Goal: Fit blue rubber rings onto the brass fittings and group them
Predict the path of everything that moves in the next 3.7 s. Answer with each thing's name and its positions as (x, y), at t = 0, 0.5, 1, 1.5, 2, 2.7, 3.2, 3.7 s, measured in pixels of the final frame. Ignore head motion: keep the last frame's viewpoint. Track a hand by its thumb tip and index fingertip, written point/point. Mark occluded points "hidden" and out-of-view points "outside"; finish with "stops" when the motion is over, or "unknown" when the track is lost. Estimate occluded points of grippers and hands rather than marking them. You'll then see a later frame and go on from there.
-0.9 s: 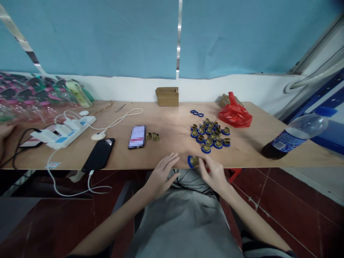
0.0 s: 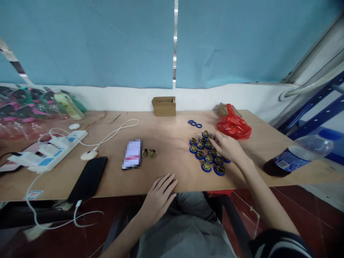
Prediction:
blue rubber ring: (199, 125) (197, 125) (191, 138) (182, 162) (179, 185) (180, 195) stops
brass fitting: (153, 153) (153, 153) (161, 161) (171, 170) (175, 180) (180, 193) (180, 192) (182, 194)
left hand: (173, 193)/(178, 181) (163, 179)/(168, 171) (160, 158)/(164, 151) (171, 171)/(172, 164) (174, 186)/(177, 176) (175, 196)/(177, 182) (177, 196)/(176, 182) (179, 199)/(178, 187)
right hand: (212, 140)/(213, 139) (195, 128)/(195, 124) (192, 150)/(187, 151) (185, 167)/(185, 166) (181, 193)/(179, 189) (183, 202)/(180, 190) (185, 200)/(183, 186) (187, 198)/(182, 189)

